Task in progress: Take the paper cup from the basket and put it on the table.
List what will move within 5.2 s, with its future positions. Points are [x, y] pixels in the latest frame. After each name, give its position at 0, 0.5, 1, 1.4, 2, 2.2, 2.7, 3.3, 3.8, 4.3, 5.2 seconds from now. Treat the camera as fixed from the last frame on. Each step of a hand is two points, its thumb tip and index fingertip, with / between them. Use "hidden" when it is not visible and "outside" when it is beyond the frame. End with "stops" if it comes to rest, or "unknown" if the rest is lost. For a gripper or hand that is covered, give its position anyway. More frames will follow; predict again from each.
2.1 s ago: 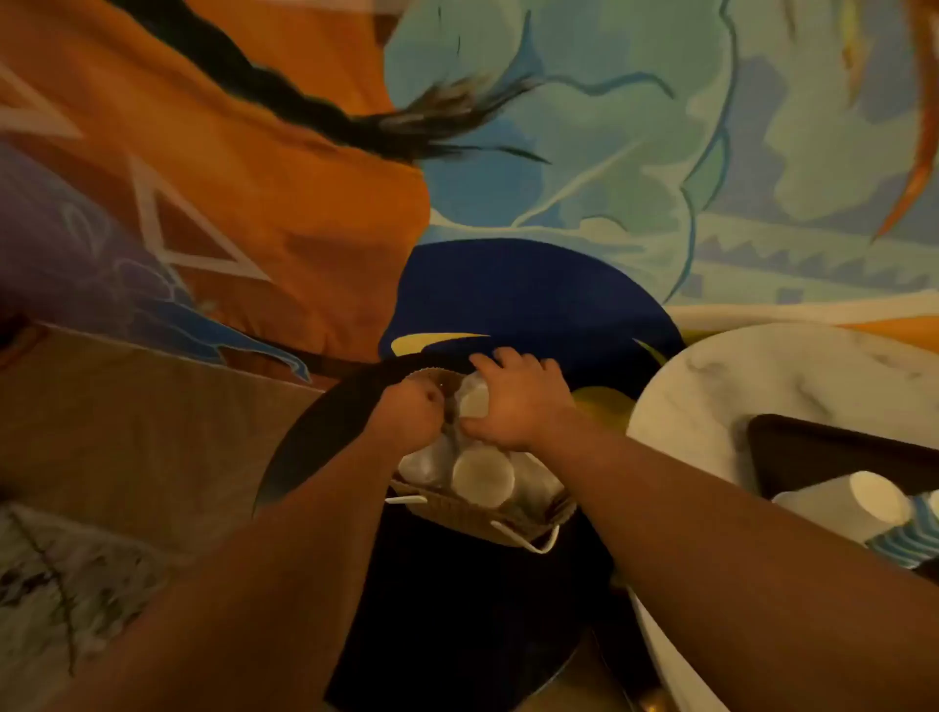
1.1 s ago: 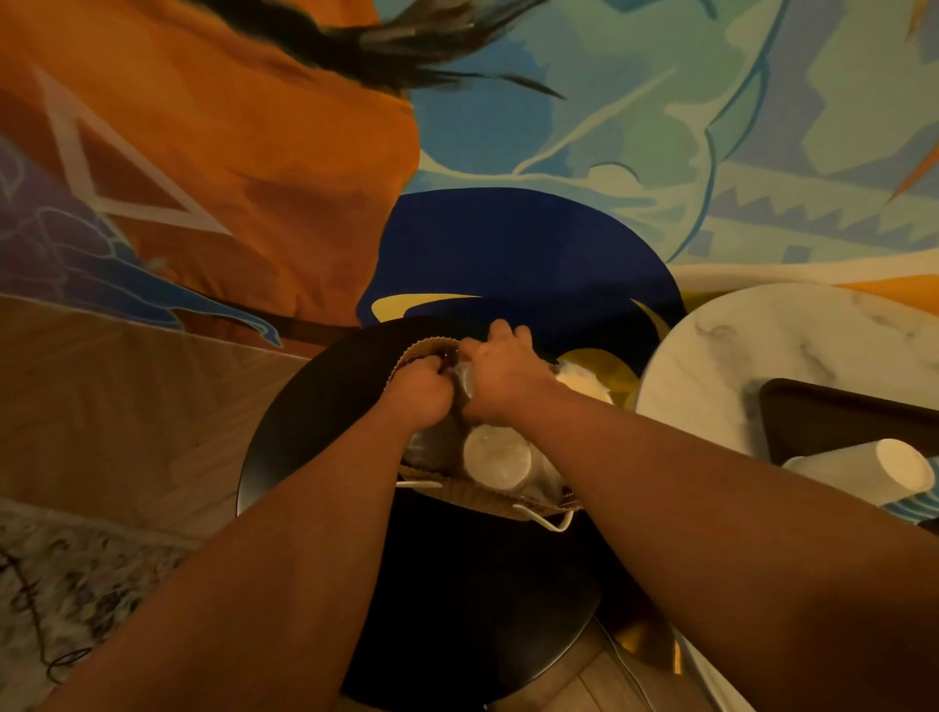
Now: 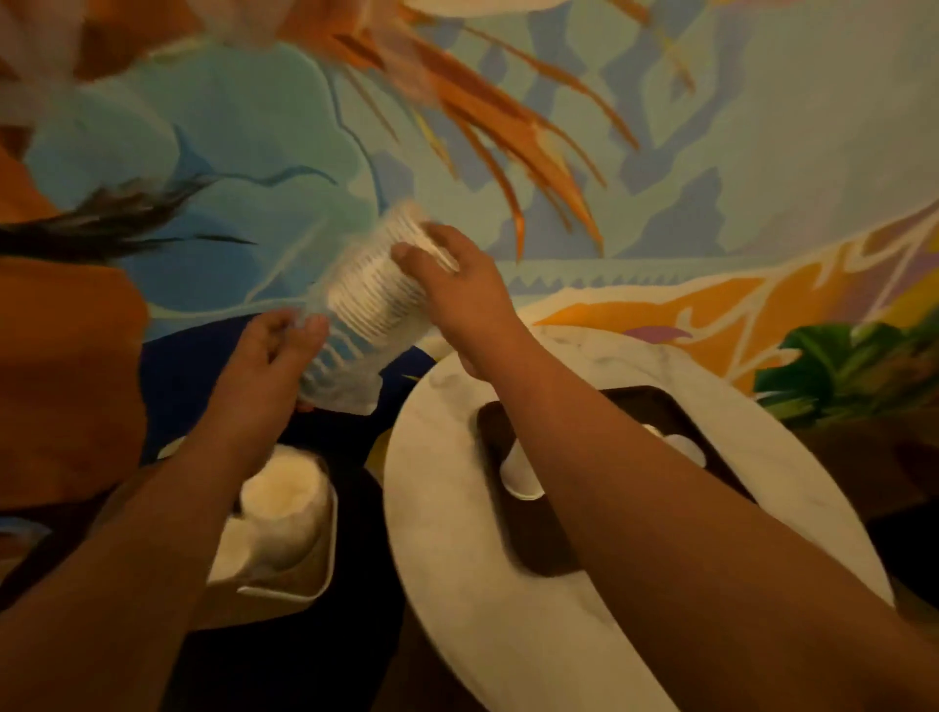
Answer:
wrapped stack of blue-striped paper cups: [367, 311] [597, 547] [650, 561] stops
stack of white paper cups: [285, 506] [285, 506] [285, 506] [285, 506] [279, 505] [272, 504] [279, 477] [397, 342] [509, 560] [596, 561] [592, 550]
wrapped stack of floral paper cups: [232, 549] [232, 549] [232, 549] [232, 549] [232, 549] [232, 549] [232, 549] [232, 549] [232, 549] [232, 549] [212, 551]
clear plastic cup sleeve: [285, 509] [285, 509] [285, 509] [285, 509] [280, 508] [273, 507] [279, 483] [396, 342] [516, 569] [602, 578] [593, 555]
left hand: [316, 311]/[312, 312] [699, 579]/[619, 515] [707, 601]/[655, 531] [621, 632]/[553, 568] [146, 507]/[142, 513] [197, 523]/[194, 513] [255, 455]/[257, 485] [287, 325]/[324, 346] [574, 587]/[492, 530] [642, 616]/[565, 528] [198, 524]/[197, 528]
right hand: [391, 243]/[412, 227] [650, 557]/[616, 554] [683, 660]/[673, 594] outside/[592, 683] [284, 527]/[289, 464] [232, 530]/[244, 440] [241, 475]/[236, 406] [442, 317]/[467, 279] [576, 612]/[552, 599] outside/[596, 660] [225, 517]/[245, 481]

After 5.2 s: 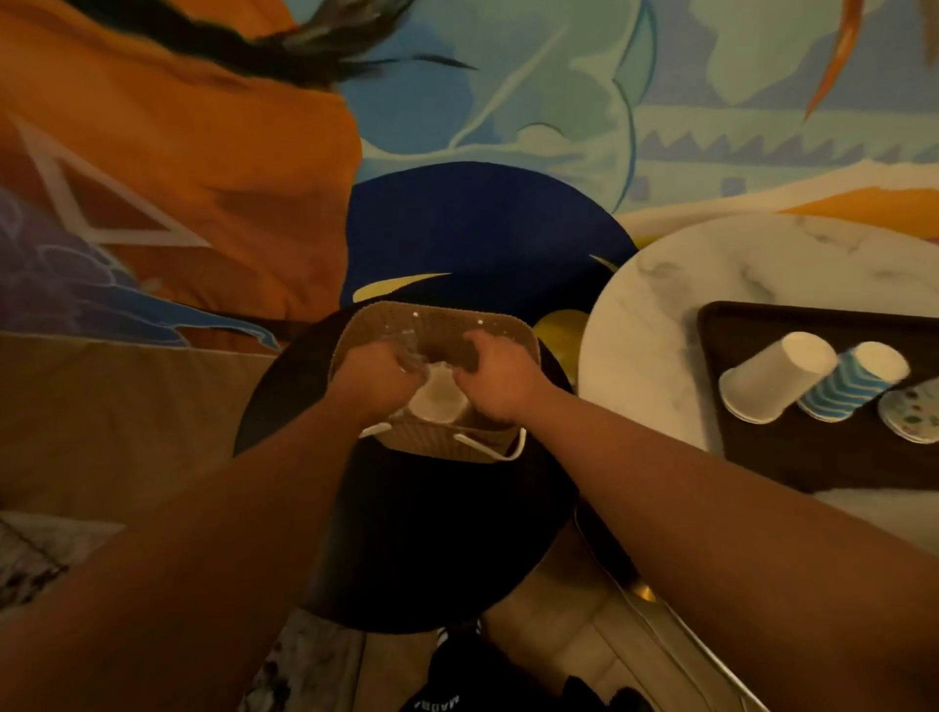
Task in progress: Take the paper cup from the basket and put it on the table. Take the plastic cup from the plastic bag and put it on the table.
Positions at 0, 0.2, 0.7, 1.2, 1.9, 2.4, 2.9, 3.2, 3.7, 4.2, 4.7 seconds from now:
wrapped stack of floral paper cups: [439, 396] [447, 390] [543, 222] outside outside outside stops
stack of translucent plastic cups or lids: [399, 393] [399, 393] [399, 393] [399, 393] [399, 393] [399, 393] [399, 393] [399, 393] [415, 392] [434, 369] [633, 131]
wide clear plastic bag: [402, 388] [402, 388] [402, 388] [402, 388] [402, 388] [402, 388] [402, 388] [402, 388] [415, 388] [435, 364] [641, 114]
left hand: [424, 368]/[422, 371] [430, 381]/[437, 380] [467, 213]/[485, 244] outside outside outside [574, 260]/[562, 250] [382, 336]/[375, 337] [403, 365]/[399, 348] [414, 352]/[420, 328] [628, 147]/[618, 40]
right hand: [452, 368]/[465, 337] [464, 386]/[464, 380] [570, 214]/[557, 200] outside outside outside [723, 186]/[689, 207] [431, 328]/[440, 344] [391, 344]/[410, 365] [422, 342]/[437, 342] [641, 116]/[628, 105]

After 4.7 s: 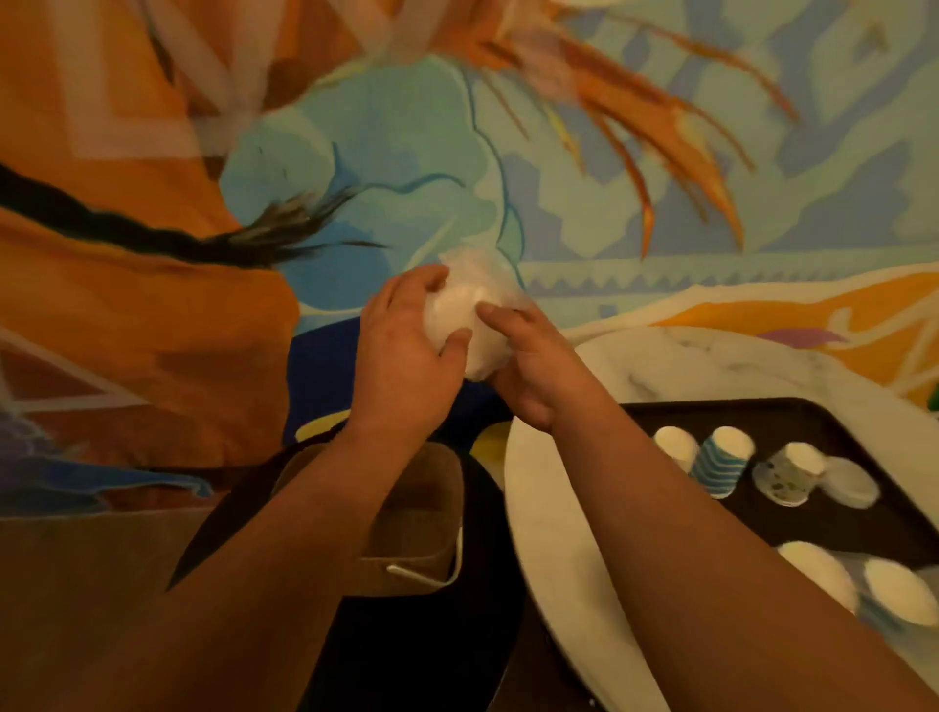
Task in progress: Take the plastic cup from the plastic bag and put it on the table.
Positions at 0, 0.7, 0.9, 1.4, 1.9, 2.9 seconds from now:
stack of translucent plastic cups or lids: [469, 320] outside outside outside outside outside
wide clear plastic bag: [474, 308] outside outside outside outside outside
left hand: [467, 331]/[446, 272] outside outside outside outside outside
right hand: [476, 308]/[473, 296] outside outside outside outside outside

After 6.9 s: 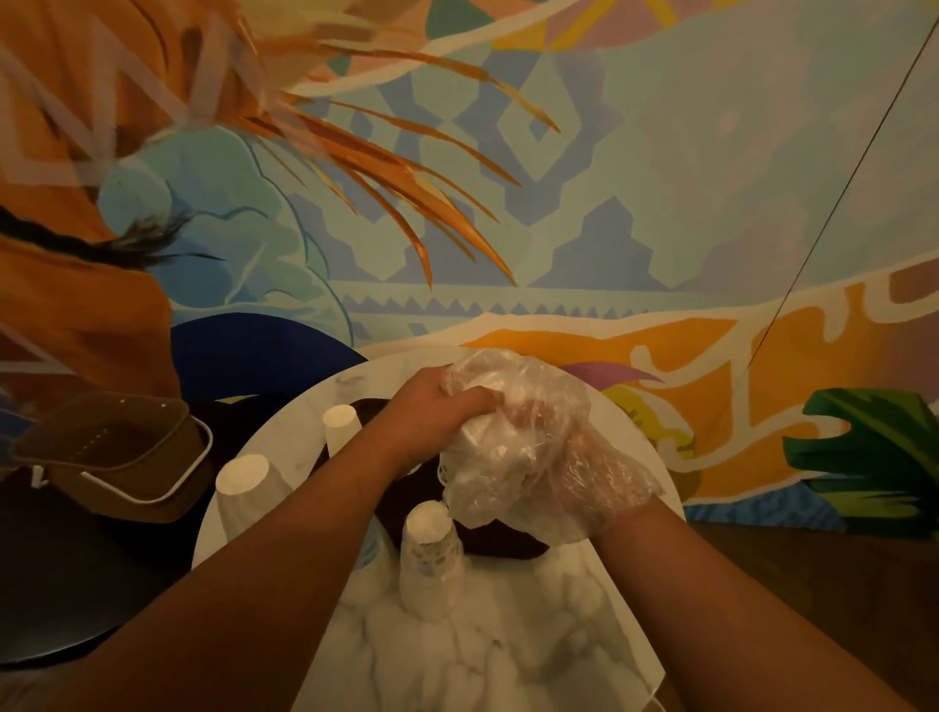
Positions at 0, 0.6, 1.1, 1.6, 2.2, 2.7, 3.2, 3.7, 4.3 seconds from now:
stack of translucent plastic cups or lids: [499, 433] [519, 423] [563, 365] [568, 342] [520, 458] [534, 585] [530, 567] [534, 561] [525, 588]
wide clear plastic bag: [528, 448] [440, 413] [406, 455] [466, 472] [462, 571] [428, 571] [426, 566] [419, 561] [430, 476]
left hand: [499, 382]/[504, 372] [324, 334]/[313, 334] [510, 349]/[495, 335] [546, 369]/[509, 315] [538, 459]/[465, 398] [555, 602]/[507, 538] [543, 584]/[502, 520] [552, 564]/[508, 499] [408, 366]/[415, 342]

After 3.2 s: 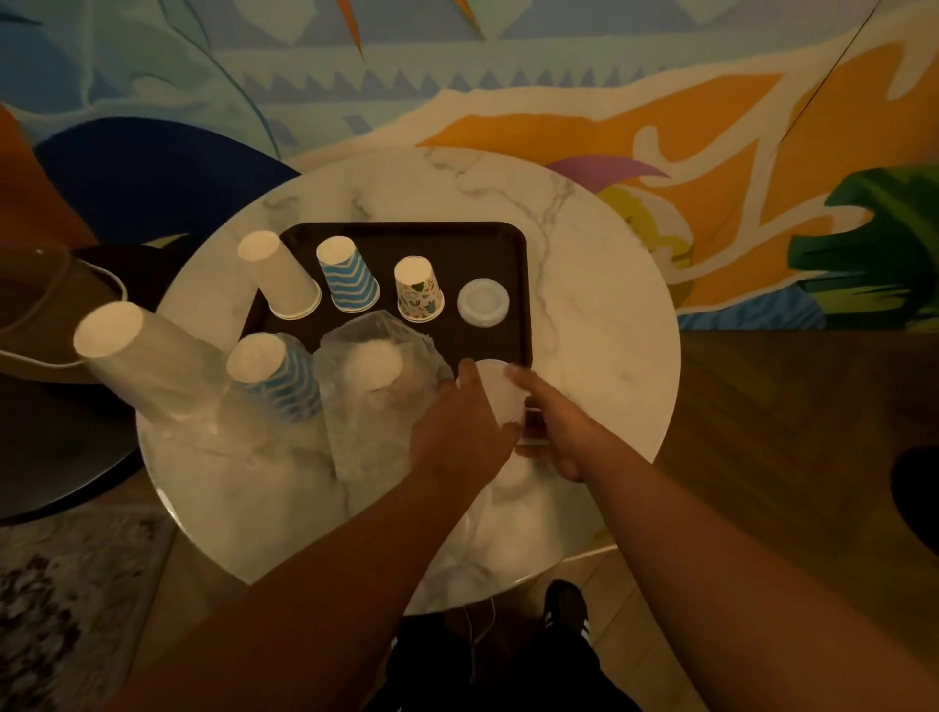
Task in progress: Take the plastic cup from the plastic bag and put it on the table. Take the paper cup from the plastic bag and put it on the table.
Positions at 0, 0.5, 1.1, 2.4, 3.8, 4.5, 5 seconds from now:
wide clear plastic bag: [381, 411] [349, 417] [156, 347] outside outside outside outside
left hand: [517, 417]/[468, 354] [525, 399]/[471, 331] [258, 129]/[275, 89] outside outside outside/[2, 408] outside
right hand: [503, 369]/[496, 399] [506, 386]/[522, 370] [505, 272]/[526, 234] outside [3, 441]/[37, 414] [21, 480]/[92, 393] [13, 438]/[64, 384]

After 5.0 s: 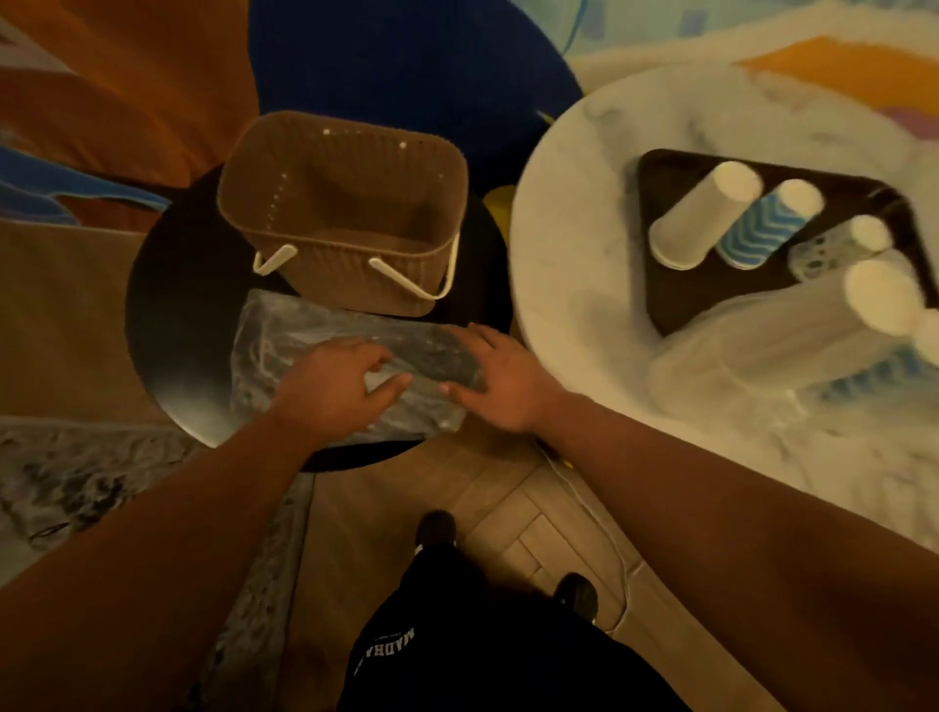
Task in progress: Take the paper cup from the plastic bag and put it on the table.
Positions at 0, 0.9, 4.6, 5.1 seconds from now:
stack of white paper cups: [785, 341] [746, 387] outside [720, 295]
wide clear plastic bag: [357, 367] [374, 391] stops
clear plastic cup sleeve: [763, 355] [744, 412] outside [587, 447]
left hand: [411, 374]/[390, 361] [860, 408]/[787, 331] outside [844, 227]/[819, 115]
right hand: [437, 386]/[452, 323] [755, 489]/[743, 447] outside [788, 328]/[707, 329]

